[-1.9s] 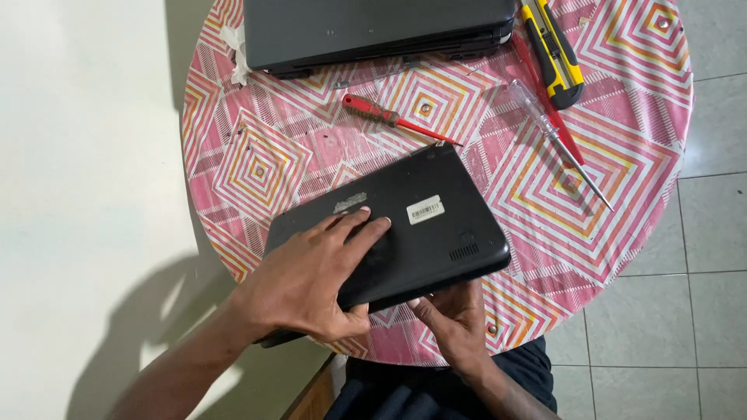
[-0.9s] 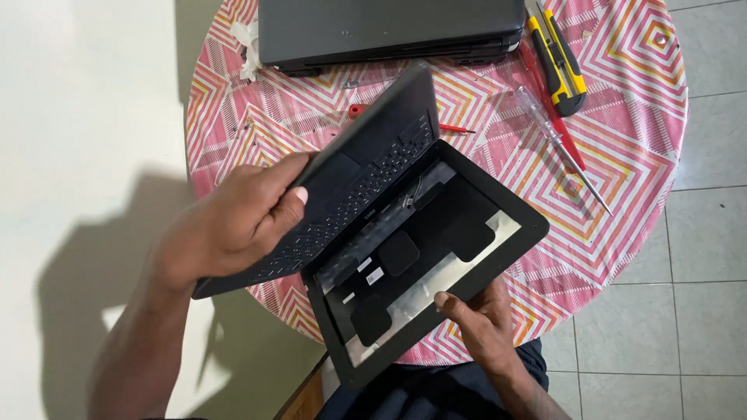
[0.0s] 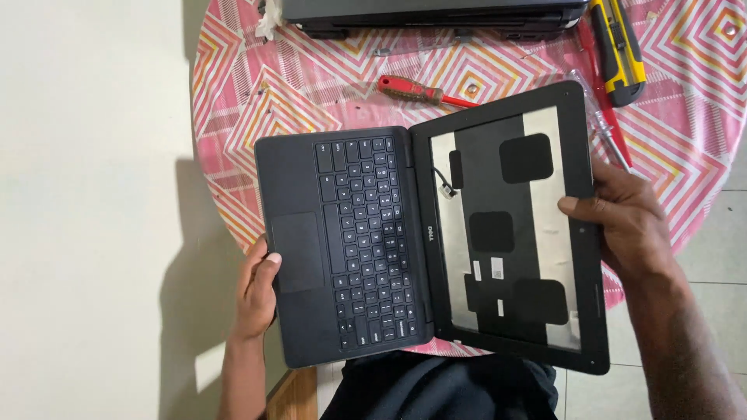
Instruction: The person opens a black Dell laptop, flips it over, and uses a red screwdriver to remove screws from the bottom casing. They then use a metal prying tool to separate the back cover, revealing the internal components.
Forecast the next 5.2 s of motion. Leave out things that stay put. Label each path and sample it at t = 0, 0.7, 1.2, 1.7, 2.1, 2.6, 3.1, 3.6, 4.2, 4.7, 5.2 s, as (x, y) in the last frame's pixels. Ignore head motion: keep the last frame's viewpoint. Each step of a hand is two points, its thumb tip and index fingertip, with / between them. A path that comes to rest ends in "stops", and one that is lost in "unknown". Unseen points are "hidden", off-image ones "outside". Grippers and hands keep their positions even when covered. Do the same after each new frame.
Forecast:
black Dell laptop: (426, 233) (418, 214) (413, 212) (412, 211) (411, 212) (401, 211) (403, 210) (408, 210) (412, 257) (404, 287) (411, 284)
left hand: (273, 257)/(271, 240) (357, 334)/(361, 325) (383, 350)/(400, 352) (376, 336)/(401, 350) (378, 339)/(402, 352) (378, 350)/(400, 354) (358, 346)/(371, 340) (352, 342)/(295, 274) (348, 337)/(296, 272) (330, 332)/(297, 286) (340, 333)/(303, 291)
right hand: (558, 203)/(546, 167) (433, 87)/(474, 88) (371, 99)/(336, 70) (365, 108)/(335, 61) (366, 108)/(337, 69) (389, 100)/(349, 62) unknown

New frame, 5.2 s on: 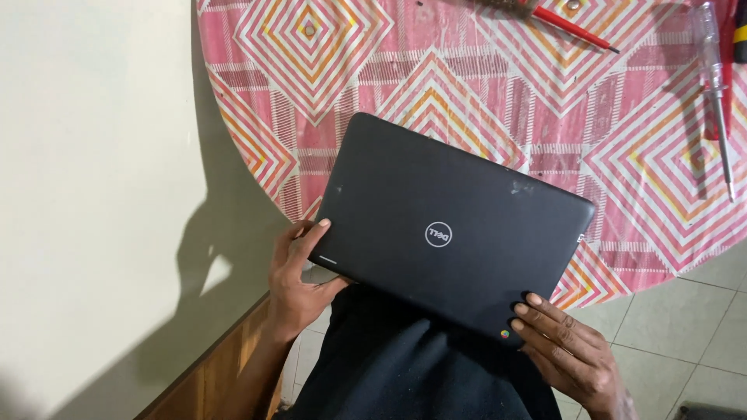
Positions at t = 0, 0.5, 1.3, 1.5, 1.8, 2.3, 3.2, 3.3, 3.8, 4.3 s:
black Dell laptop: (447, 232) (449, 232) (497, 209) (491, 200) (478, 197) (476, 208) (470, 221) (473, 221) (475, 229) (474, 221)
red screwdriver: (537, 12) (537, 12) (537, 12) (537, 12) (537, 12) (537, 12) (537, 12) (537, 12) (528, 4) (719, 56)
left hand: (356, 272)/(324, 222) (361, 285)/(318, 235) (376, 145)/(352, 108) (367, 140)/(350, 101) (358, 151)/(352, 107) (390, 161)/(376, 114) (463, 197)/(448, 147) (484, 196)/(473, 150) (504, 189)/(467, 158) (516, 174)/(470, 149)
right hand: (520, 340)/(515, 322) (535, 341)/(522, 327) (678, 186)/(678, 172) (659, 184)/(661, 161) (609, 191)/(641, 152) (588, 180)/(620, 156) (587, 182)/(608, 166) (589, 172)/(608, 153) (559, 12)/(545, 16) (635, 89)/(735, 44)

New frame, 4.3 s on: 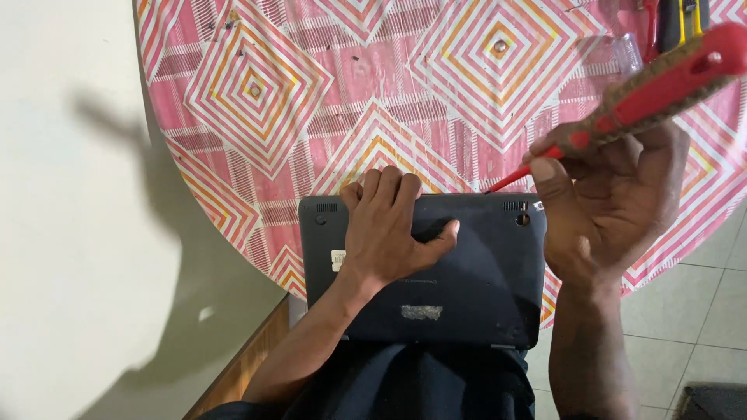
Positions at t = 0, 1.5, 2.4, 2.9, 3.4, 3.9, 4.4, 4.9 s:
black Dell laptop: (421, 270) (437, 272) stops
red screwdriver: (601, 126) (608, 232) (673, 223) (647, 243) (609, 217) (612, 211) (620, 192) (661, 202)
left hand: (456, 221)/(412, 198) (571, 256)/(624, 205) (710, 257)/(736, 251) (702, 259)/(746, 227) (626, 244)/(692, 199) (591, 225)/(628, 193) (591, 220)/(615, 189) (600, 221)/(629, 195)
right hand: (537, 153)/(609, 120) (596, 223)/(566, 207) (596, 226)/(584, 218) (630, 252)/(595, 228) (592, 218)/(585, 192) (574, 213)/(584, 186) (568, 198)/(570, 187) (578, 199)/(572, 178)

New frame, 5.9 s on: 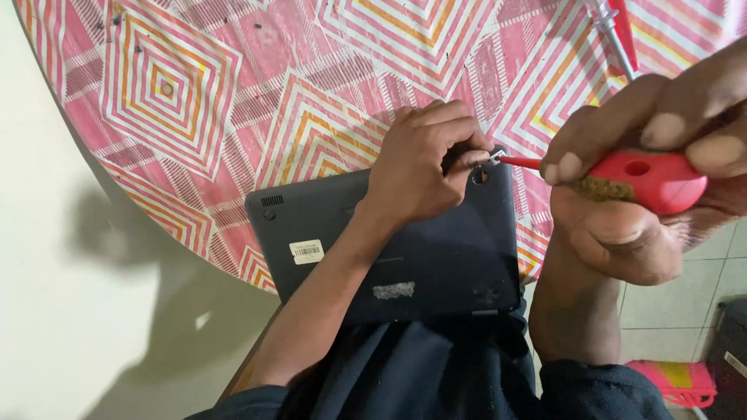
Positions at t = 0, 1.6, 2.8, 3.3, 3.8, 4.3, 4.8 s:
black Dell laptop: (386, 245) (376, 224) (366, 171) (343, 149) (350, 138) (346, 132) (343, 130)
red screwdriver: (595, 178) (576, 161) hidden outside outside outside (550, 4)
left hand: (473, 154)/(479, 158) (459, 152)/(495, 148) (473, 90)/(498, 62) (480, 55)/(507, 35) (518, 62)/(512, 41) (510, 59)/(531, 39) (519, 61)/(492, 40)
right hand: (616, 214)/(692, 152) (652, 176)/(611, 178) unknown

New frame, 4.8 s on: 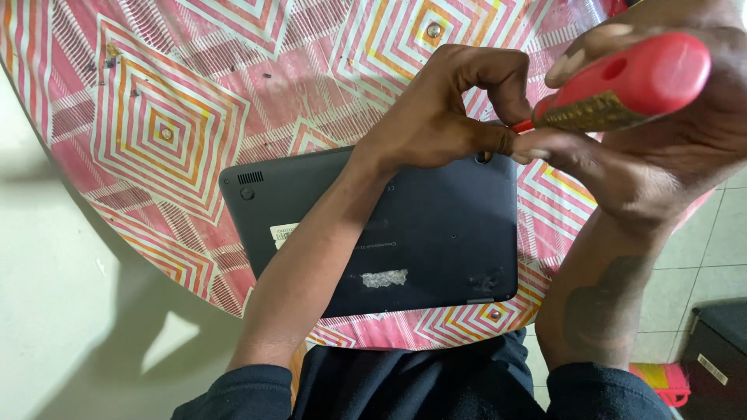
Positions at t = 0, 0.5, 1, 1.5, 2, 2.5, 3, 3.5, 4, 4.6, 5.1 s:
red screwdriver: (578, 105) (593, 120) (594, 105) (589, 116) (594, 103) (580, 84) (598, 86) (599, 96) (606, 83) (582, 114) (619, 85)
left hand: (542, 150)/(515, 126) (530, 141)/(552, 126) (534, 144)/(535, 124) (540, 145)/(513, 130) (535, 147)/(524, 133) (528, 138)/(527, 144) (535, 147)/(526, 128) (532, 145)/(526, 128) (531, 129)/(543, 127) (527, 138)/(539, 132) (535, 142)/(521, 127)
right hand: (530, 162)/(642, 46) (571, 167)/(573, 74) (542, 128)/(566, 67) (551, 143)/(540, 104) (535, 157)/(550, 95) (540, 123)/(532, 122) (539, 120)/(534, 109) (530, 151)/(544, 98) (546, 122)/(532, 103) (551, 131)/(519, 108) (627, 153)/(744, 13)

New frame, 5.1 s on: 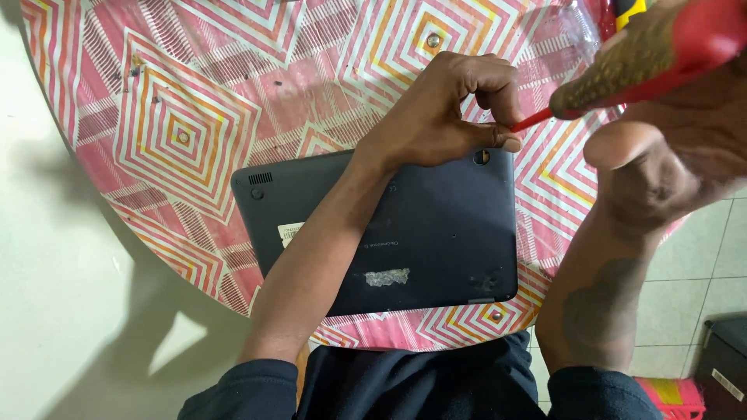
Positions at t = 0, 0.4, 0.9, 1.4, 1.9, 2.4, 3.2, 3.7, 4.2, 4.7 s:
black Dell laptop: (381, 230) (376, 230) (376, 230) (376, 229) (375, 229) (377, 233) (304, 280) (298, 275) (323, 263) (315, 276)
red screwdriver: (601, 86) (579, 105) (598, 123) (600, 132) (595, 113) (566, 110) (36, 275) (232, 272) (243, 282) (220, 325)
left hand: (528, 142)/(514, 128) (504, 132)/(534, 121) (493, 123)/(530, 130) (484, 121)/(532, 133) (488, 128)/(535, 128) (491, 129)/(527, 126) (180, 213)/(183, 196) (266, 282)/(256, 261) (273, 276)/(273, 261) (251, 285)/(264, 287)
right hand: (611, 148)/(708, 19) (694, 130)/(649, 57) (707, 163)/(672, 103) (644, 158)/(680, 53) (667, 109)/(632, 102) (632, 208)/(586, 55) (27, 296)/(31, 213) (180, 311)/(187, 259) (187, 333)/(179, 301) (188, 336)/(141, 415)

